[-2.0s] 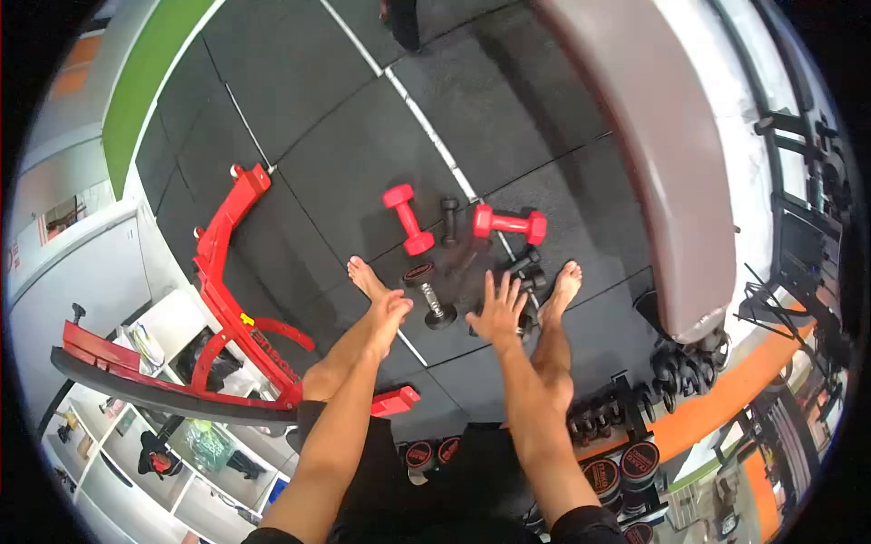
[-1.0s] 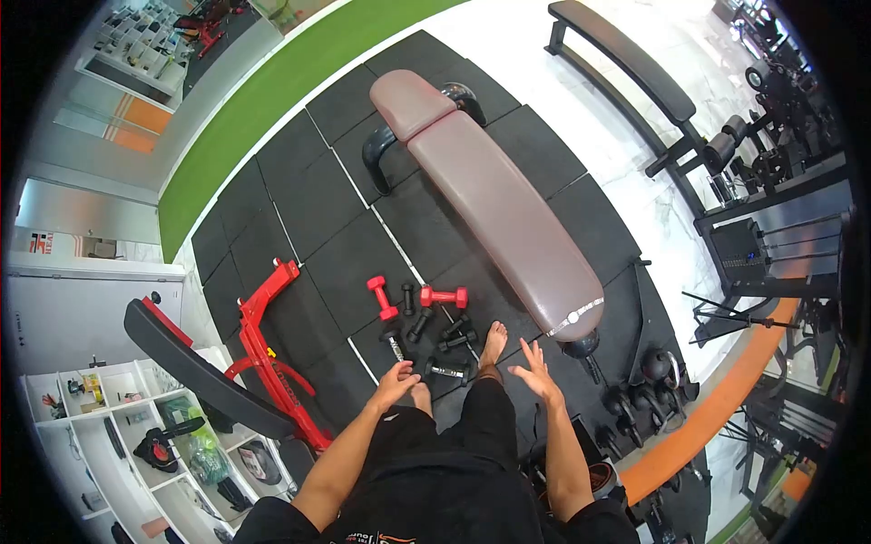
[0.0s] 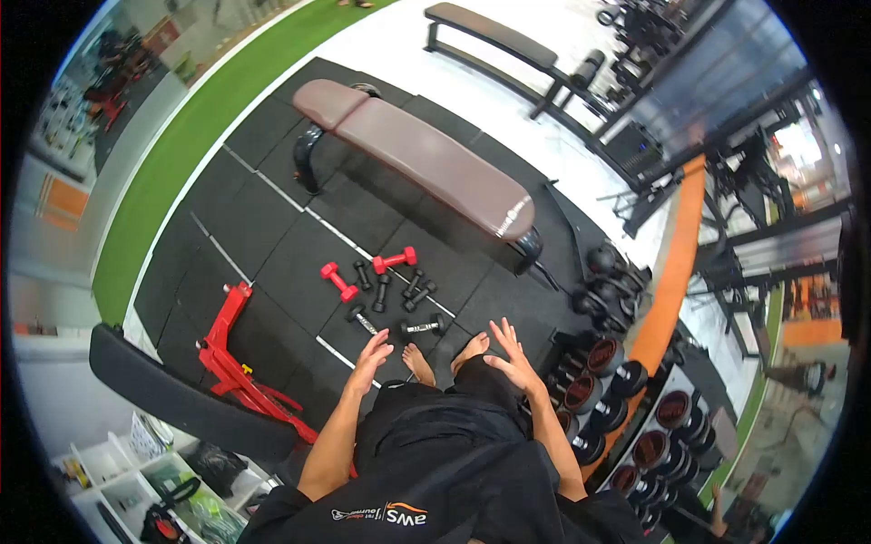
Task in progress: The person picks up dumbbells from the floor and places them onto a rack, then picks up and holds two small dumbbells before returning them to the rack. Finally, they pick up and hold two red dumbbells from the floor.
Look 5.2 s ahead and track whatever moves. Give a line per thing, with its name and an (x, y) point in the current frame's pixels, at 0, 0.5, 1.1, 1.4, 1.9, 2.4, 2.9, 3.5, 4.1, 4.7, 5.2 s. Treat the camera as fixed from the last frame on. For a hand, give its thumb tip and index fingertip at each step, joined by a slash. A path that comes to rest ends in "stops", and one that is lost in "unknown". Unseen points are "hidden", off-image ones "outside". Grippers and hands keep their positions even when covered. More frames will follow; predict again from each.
left hand: (389, 346)/(387, 330) (481, 358)/(481, 341) (575, 476)/(578, 461) (586, 498)/(589, 487) (630, 484)/(630, 478) (652, 479)/(650, 473) (658, 499)/(660, 493) (643, 501)/(646, 484) (633, 496)/(629, 491) stops
right hand: (486, 361)/(493, 324) (544, 445)/(564, 421) (559, 529)/(575, 521) (563, 541)/(572, 534) (607, 528)/(611, 526) (629, 519)/(634, 518) (640, 528)/(643, 529) (635, 510)/(618, 516) (626, 504)/(618, 503) stops

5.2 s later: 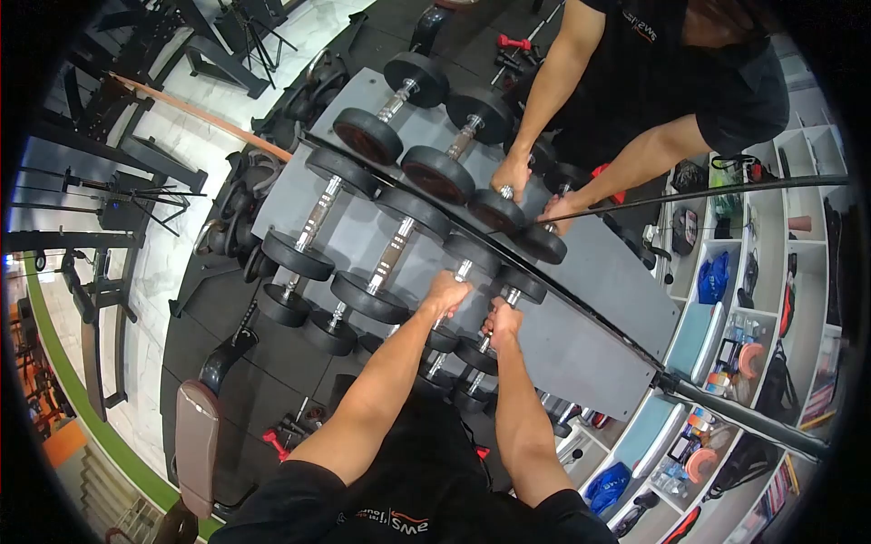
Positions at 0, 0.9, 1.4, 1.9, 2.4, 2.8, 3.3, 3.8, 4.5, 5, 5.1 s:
black 5 kg dumbbell with chrome handle: (453, 288) (454, 291) (449, 301) (440, 359) (371, 434) (329, 487) (321, 536) outside outside outside outside
black 5 kg dumbbell with chrome handle: (501, 318) (503, 320) (502, 319) (500, 318) (502, 320) (498, 340) (432, 424) (317, 493) (281, 511) (257, 515) (255, 505)
left hand: (471, 287)/(464, 293) (467, 290)/(464, 294) (466, 298)/(458, 304) (461, 354)/(449, 366) (388, 422)/(380, 436) (335, 476)/(335, 487) (316, 526)/(319, 532) outside outside outside outside
right hand: (493, 300)/(498, 310) (497, 304)/(504, 314) (496, 303)/(502, 312) (495, 301)/(500, 312) (491, 302)/(500, 310) (484, 325)/(498, 335) (407, 419)/(427, 422) (310, 496)/(323, 497) (286, 513)/(288, 513) (270, 522)/(265, 517) (270, 513)/(264, 507)

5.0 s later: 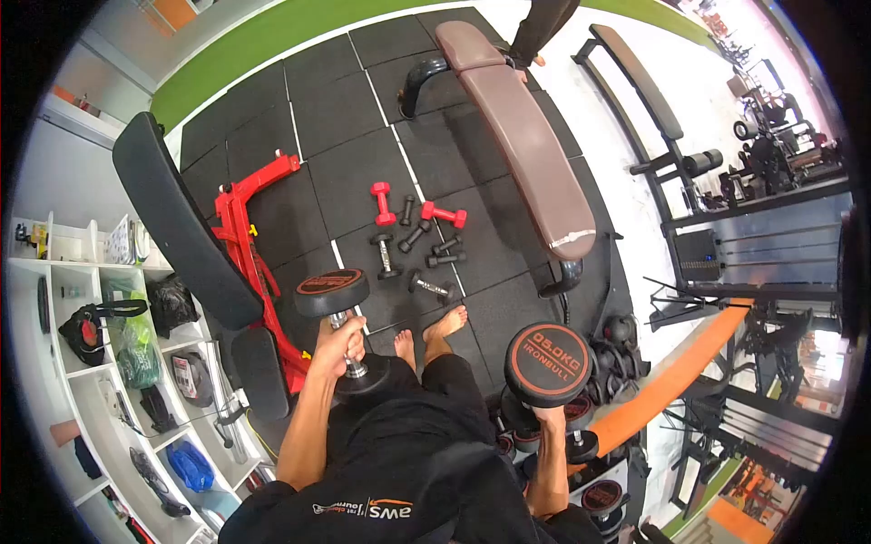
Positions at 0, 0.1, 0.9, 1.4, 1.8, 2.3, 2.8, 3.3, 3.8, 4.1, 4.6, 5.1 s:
black 5 kg dumbbell with chrome handle: (346, 330) (348, 320) (341, 267) (349, 246) (353, 237) stops
black 5 kg dumbbell with chrome handle: (543, 381) (540, 366) (476, 294) (476, 280) (485, 274) (489, 269) (482, 262) stops
left hand: (364, 318)/(351, 323) (366, 308)/(352, 315) (353, 259)/(347, 263) (357, 240)/(354, 243) (359, 232)/(357, 234) (363, 227)/(361, 230) (362, 228)/(361, 231) (358, 231)/(345, 228) (400, 258)/(386, 253) (427, 263)/(414, 261) (421, 297)/(420, 287) (434, 351)/(439, 338)
right hand: (524, 384)/(528, 374) (522, 376)/(527, 365) (467, 295)/(472, 287) (472, 278)/(473, 274) (480, 272)/(484, 276) (483, 268)/(487, 271) (476, 260)/(480, 263) (473, 265)/(482, 261) (430, 277)/(440, 274) (444, 274)/(445, 261) (457, 333)/(466, 318) (450, 398)/(466, 378)

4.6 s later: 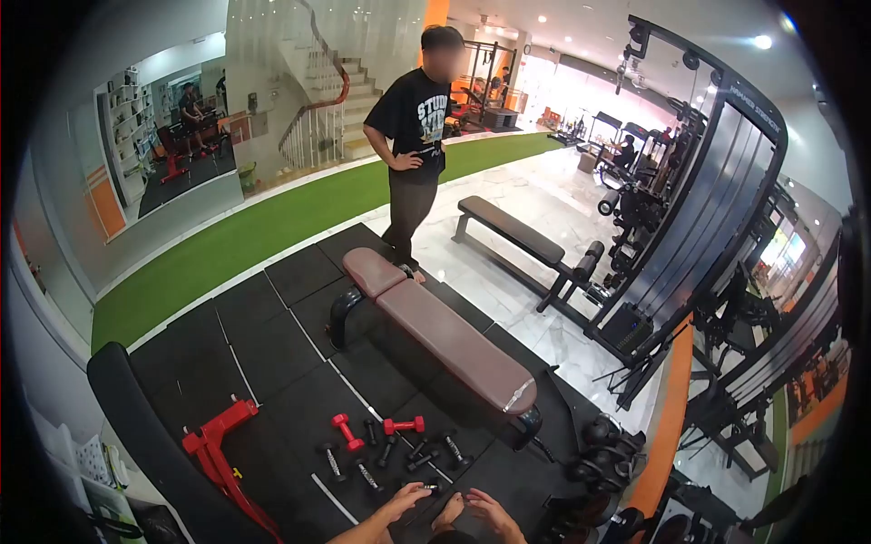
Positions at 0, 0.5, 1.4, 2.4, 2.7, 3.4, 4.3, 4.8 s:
left hand: (430, 491)/(423, 485) (461, 521)/(458, 512) outside (691, 522)/(686, 523) (711, 523)/(709, 522) outside outside (677, 536)/(679, 532)
right hand: (471, 501)/(471, 490) (493, 542)/(495, 526) outside outside outside outside stops

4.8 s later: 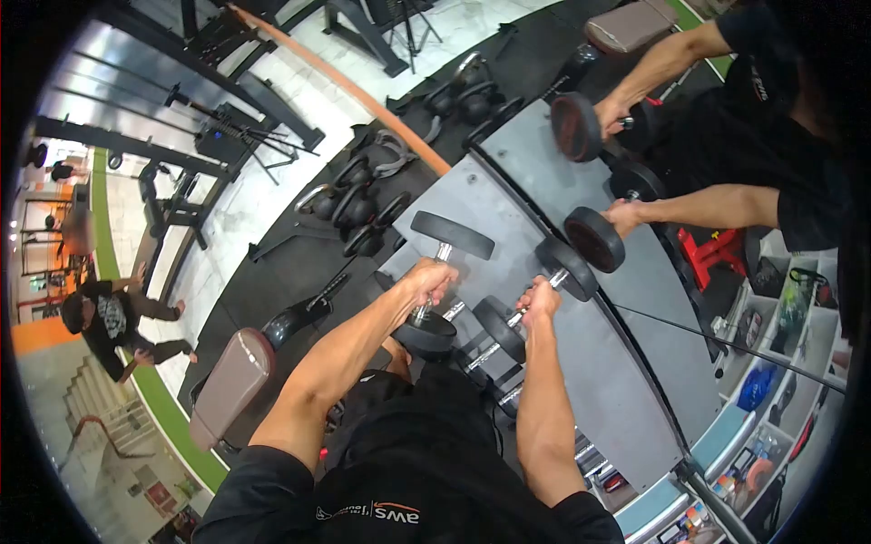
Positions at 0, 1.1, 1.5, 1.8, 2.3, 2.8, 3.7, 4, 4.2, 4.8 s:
black 7.5 kg dumbbell with chrome handle: (438, 279) (318, 411) (320, 477) (339, 518) outside outside outside outside outside (332, 517)
black 7.5 kg dumbbell with chrome handle: (535, 299) (485, 336) (427, 359) (367, 400) (319, 501) (309, 507) (330, 509) (339, 510) (337, 507) (365, 471)
left hand: (456, 276)/(445, 278) (320, 398)/(316, 408) (314, 464)/(316, 473) (331, 509)/(336, 515) (347, 543)/outside outside outside outside outside (333, 510)/(335, 515)
right hand: (535, 278)/(539, 288) (467, 323)/(478, 332) (419, 364)/(420, 366) (371, 411)/(364, 396) (332, 508)/(321, 499) (321, 513)/(315, 509) (341, 513)/(333, 507) (347, 514)/(342, 508) (344, 511)/(340, 507) (368, 478)/(366, 473)

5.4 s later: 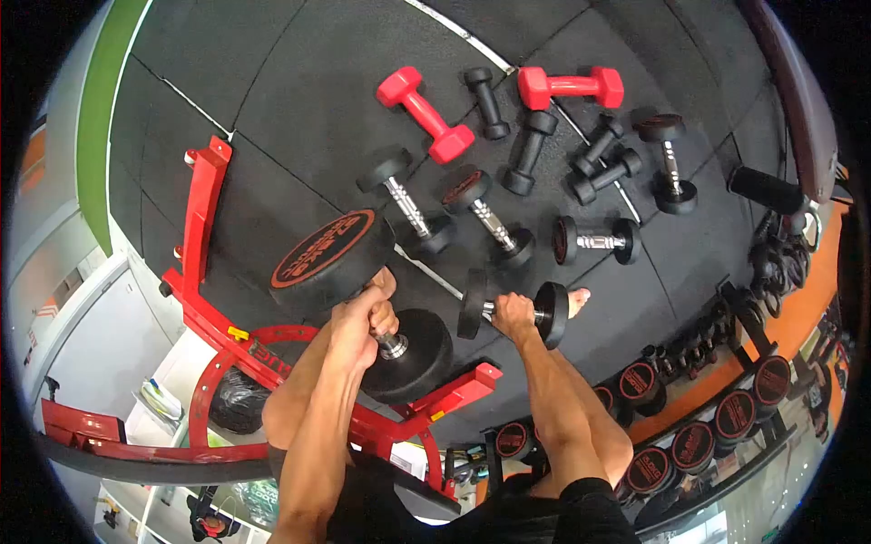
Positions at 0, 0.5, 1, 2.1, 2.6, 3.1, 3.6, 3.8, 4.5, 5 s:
black 7.5 kg dumbbell with chrome handle: (366, 310) (350, 282) (309, 158) (326, 147) (317, 148) stops
black 7.5 kg dumbbell with chrome handle: (513, 311) (502, 291) stops
left hand: (387, 288)/(372, 303) (370, 260)/(356, 274) (330, 144)/(319, 152) (341, 148)/(321, 139) (397, 255)/(356, 227) (533, 462)/(442, 382) outside outside outside/(594, 529) (737, 510)/(686, 474)
right hand: (495, 314)/(502, 309) (486, 296)/(491, 290) (487, 295)/(492, 291) (487, 295)/(492, 289) (528, 358)/(545, 314) (628, 501)/(687, 457) (683, 539)/(733, 503) outside/(737, 518) unknown

